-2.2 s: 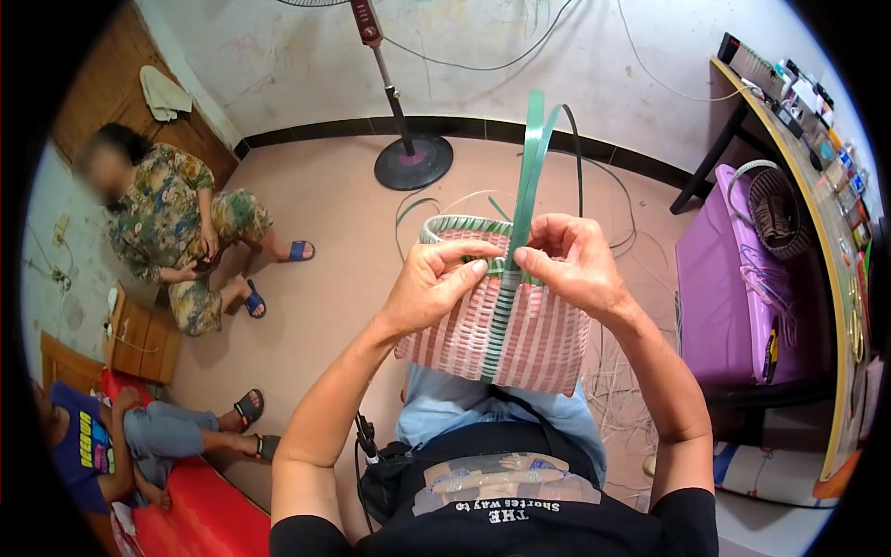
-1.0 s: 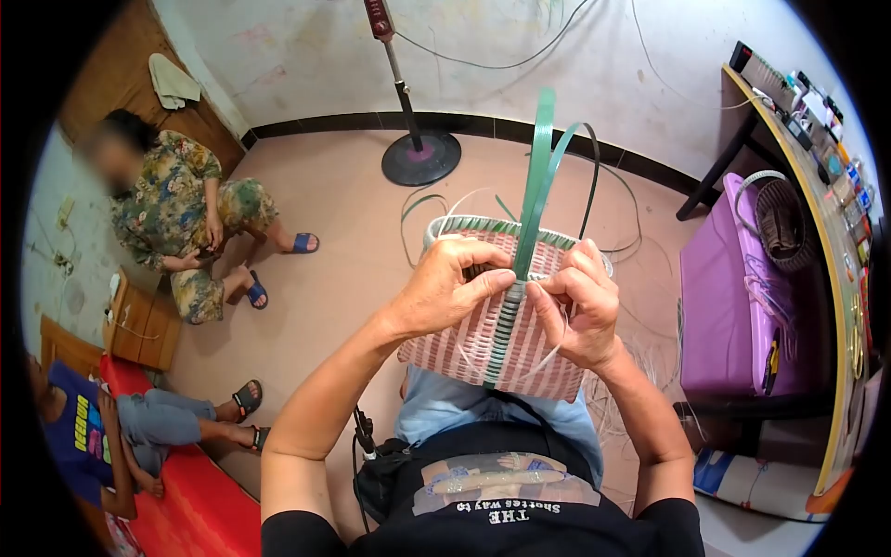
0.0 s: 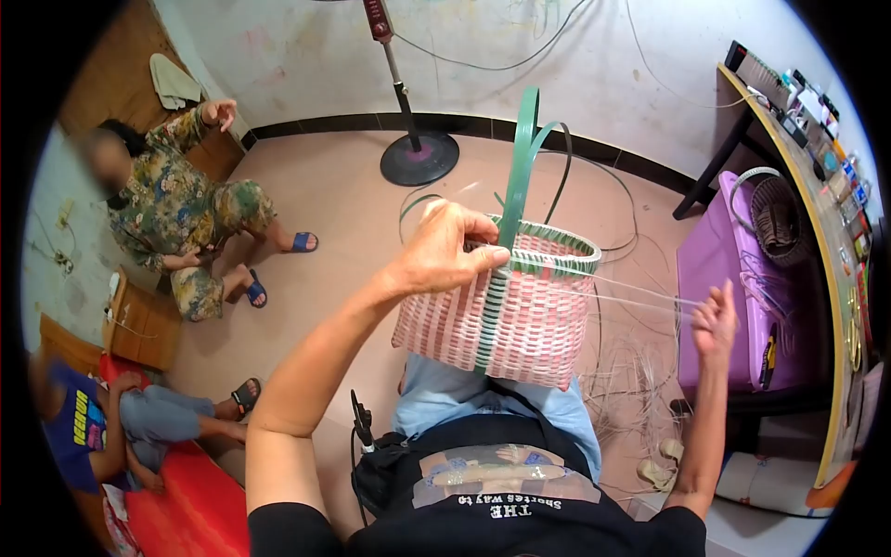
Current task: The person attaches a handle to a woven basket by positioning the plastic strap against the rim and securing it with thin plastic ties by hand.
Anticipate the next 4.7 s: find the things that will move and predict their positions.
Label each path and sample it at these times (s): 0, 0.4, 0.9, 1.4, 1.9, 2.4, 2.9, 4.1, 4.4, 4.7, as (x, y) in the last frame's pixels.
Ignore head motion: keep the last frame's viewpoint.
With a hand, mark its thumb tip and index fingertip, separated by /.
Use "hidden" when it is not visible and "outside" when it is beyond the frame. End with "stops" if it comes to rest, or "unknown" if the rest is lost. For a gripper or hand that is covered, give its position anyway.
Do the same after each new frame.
thin white plastic tie: (626, 290) (646, 347) (547, 261) (535, 256) (532, 260) (527, 246) (509, 264) (503, 262) (498, 268) (491, 272)
left hand: (500, 256)/(493, 250) (499, 246)/(490, 240) (513, 257)/(499, 248) (513, 257)/(516, 241) (515, 262)/(515, 243) (511, 260)/(506, 247) (510, 260)/(516, 237) (482, 256)/(489, 250) (478, 263)/(478, 257) (474, 269)/(474, 267)
right hand: (728, 281)/(716, 291) (748, 373)/(738, 377) (563, 269)/(565, 246) (560, 253)/(564, 248) (560, 270)/(552, 257) (549, 228)/(545, 219) (517, 198)/(514, 180) (520, 274)/(519, 259) (513, 276)/(519, 262) (505, 276)/(515, 267)

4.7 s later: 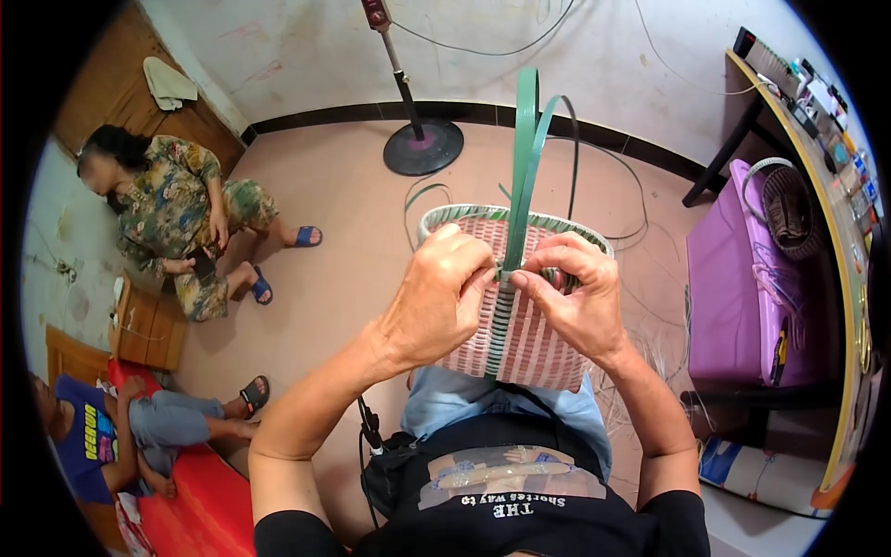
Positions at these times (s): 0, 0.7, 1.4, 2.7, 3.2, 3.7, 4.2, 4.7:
pink and white woven basket: (508, 309) (502, 289) (510, 311) (496, 306) (515, 301) (520, 294) (516, 292) (512, 297)
green plastic handle strap: (523, 167) (536, 164) (538, 164) (514, 141) (520, 143) (531, 150) (522, 149) (523, 155)
thin white plastic tie: (504, 276) (581, 321) (600, 312) (620, 305) (546, 258) (539, 250) (507, 266) (510, 268)
left hand: (486, 273)/(486, 272) (550, 349)/(551, 320) (532, 259)/(523, 260) (511, 230)/(493, 222) (524, 259)/(513, 248) (517, 266)/(522, 252) (504, 257)/(509, 240) (493, 258)/(499, 245)
right hand: (519, 279)/(530, 270) (534, 275)/(543, 271) (550, 271)/(560, 276) (739, 400)/(733, 416) (575, 270)/(575, 252) (555, 241)/(560, 237) (487, 217)/(488, 207) (532, 270)/(530, 254)

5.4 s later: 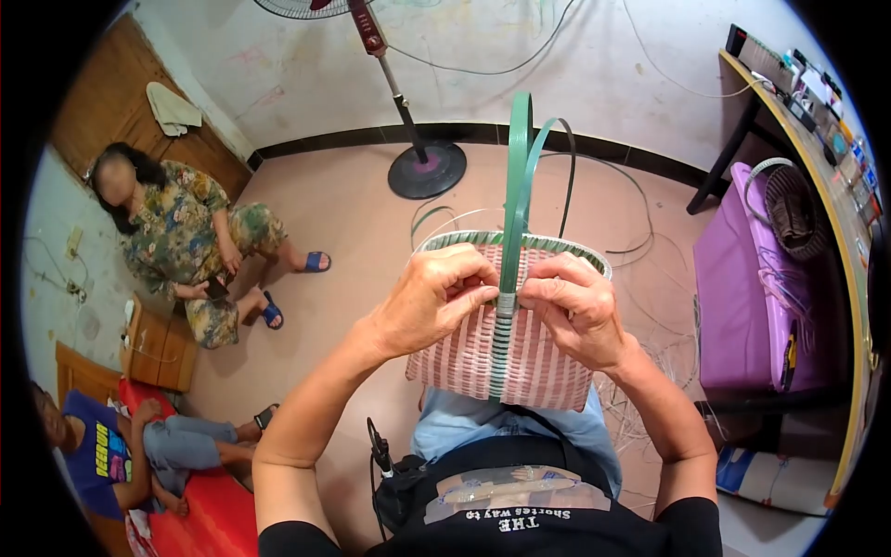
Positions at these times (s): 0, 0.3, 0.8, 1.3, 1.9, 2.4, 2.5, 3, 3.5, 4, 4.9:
pink and white woven basket: (504, 331) (504, 331) (509, 334) (512, 339) (511, 332) (510, 332) (505, 333) (501, 334) (519, 343) (519, 333) (518, 333)
thin white plastic tie: (507, 299) (508, 298) (501, 292) (579, 346) (581, 336) (580, 284) (638, 281) (650, 315) (541, 300) (532, 295) (542, 291)
left hand: (496, 295)/(494, 284) (497, 291)/(492, 286) (502, 311)/(502, 317) (501, 311)/(502, 290) (517, 294)/(513, 287) (518, 288)/(505, 287) (511, 279)/(497, 280) (506, 270)/(494, 271) (523, 300)/(512, 292) (513, 304)/(509, 287) (520, 309)/(514, 291)
right hand: (533, 305)/(528, 293) (520, 299)/(528, 289) (521, 302)/(526, 289) (531, 314)/(540, 308) (536, 298)/(548, 297) (650, 275)/(649, 280) (741, 262)/(735, 267) (771, 352)/(766, 362) (559, 309)/(558, 286) (548, 290)/(547, 291) (560, 276)/(559, 269)

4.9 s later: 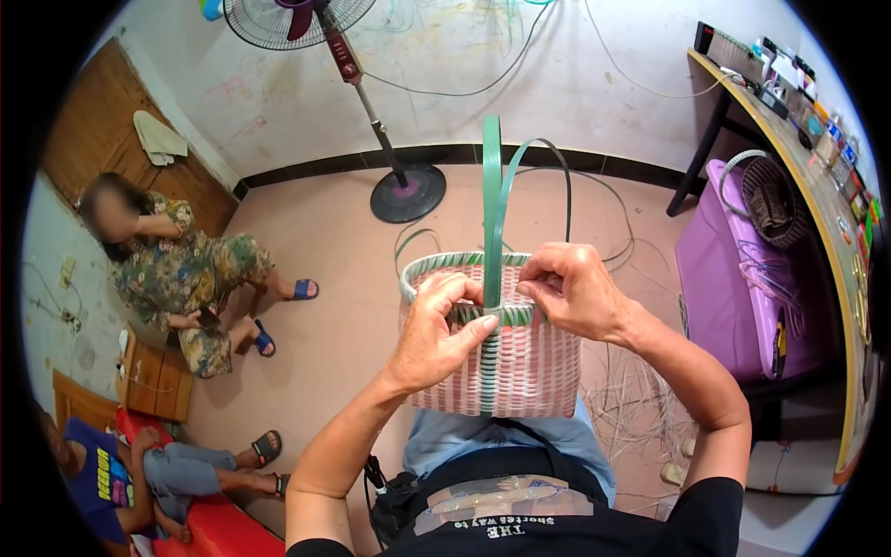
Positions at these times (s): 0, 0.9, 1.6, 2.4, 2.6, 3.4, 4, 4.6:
pink and white woven basket: (491, 345) (482, 346) (483, 347) (476, 346) (473, 348) (475, 347) (474, 348) (470, 337)
green plastic handle strap: (493, 209) (491, 198) (487, 201) (486, 208) (483, 210) (479, 206) (477, 206) (472, 205)
thin white plastic tie: (512, 304) (493, 323) (491, 325) (549, 309) (553, 331) (487, 287) (492, 304) (485, 301)
left hand: (492, 323)/(485, 306) (494, 323)/(481, 309) (492, 322)/(477, 311) (484, 327)/(470, 314) (481, 320)/(468, 308) (478, 312)/(465, 300) (473, 317)/(463, 306) (470, 313)/(459, 307)
right hand: (528, 288)/(528, 282) (513, 255)/(507, 244) (503, 223)/(519, 213) (593, 311)/(603, 324) (589, 357)/(589, 374) (494, 265)/(502, 265) (505, 309)/(510, 301) (512, 314)/(510, 314)

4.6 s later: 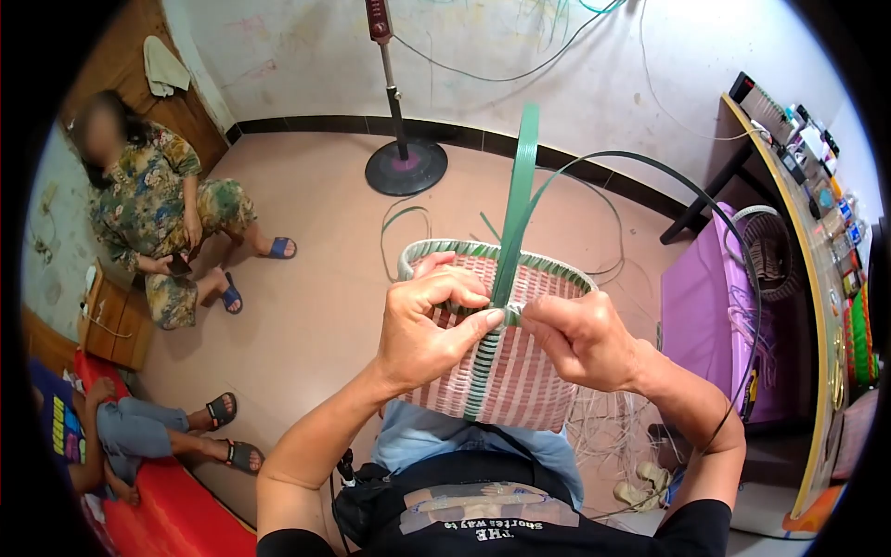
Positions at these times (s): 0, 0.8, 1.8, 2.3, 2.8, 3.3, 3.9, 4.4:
pink and white woven basket: (490, 345) (487, 349) (496, 358) (496, 365) (489, 371) (497, 362) (504, 367) (508, 370)
green plastic handle strap: (519, 202) (515, 195) (535, 214) (532, 214) (529, 207) (533, 206) (535, 210) (544, 212)
thin white plastic tie: (515, 309) (511, 305) (490, 375) (414, 498) (449, 326) (532, 314) (643, 300) (575, 320)
left hand: (494, 319)/(484, 310) (498, 287)/(488, 294) (516, 338)/(505, 315) (498, 307)/(503, 308) (493, 272)/(494, 273) (483, 266)/(470, 235) (511, 308)/(510, 302) (523, 313)/(512, 310)
right hand: (542, 328)/(541, 328) (531, 317)/(539, 322) (499, 397)/(500, 386) (542, 484)/(522, 467) (522, 287)/(493, 270) (509, 300)/(491, 286) (692, 319)/(697, 318) (713, 384)/(722, 369)

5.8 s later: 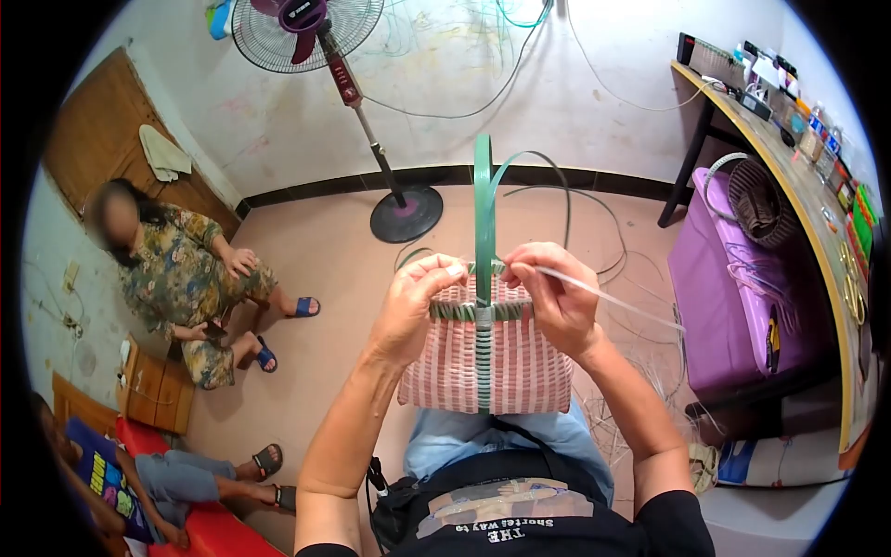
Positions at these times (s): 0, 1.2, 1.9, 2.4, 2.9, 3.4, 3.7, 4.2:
pink and white woven basket: (484, 348) (486, 337) (481, 338) (475, 346) (477, 342) (484, 332) (490, 317) (489, 317)
green plastic handle strap: (483, 216) (484, 199) (485, 204) (479, 209) (470, 212) (482, 200) (491, 186) (494, 189)
thin white plastic tie: (592, 290) (538, 267) (542, 213) (484, 217) (447, 303) (368, 305) (354, 302) (414, 300)
left hand: (460, 268)/(468, 276) (477, 246)/(482, 219) (485, 248)/(488, 244) (447, 283)/(452, 287) (398, 287)/(411, 314) (206, 363)/(245, 385) (144, 402)/(159, 414) (212, 385)/(224, 386)
right hand: (520, 267)/(516, 261) (490, 238)/(482, 223) (486, 228)/(491, 232) (473, 258)/(478, 268) (472, 254)/(474, 270) (480, 227)/(487, 247) (489, 203)/(497, 214) (485, 206)/(487, 231)

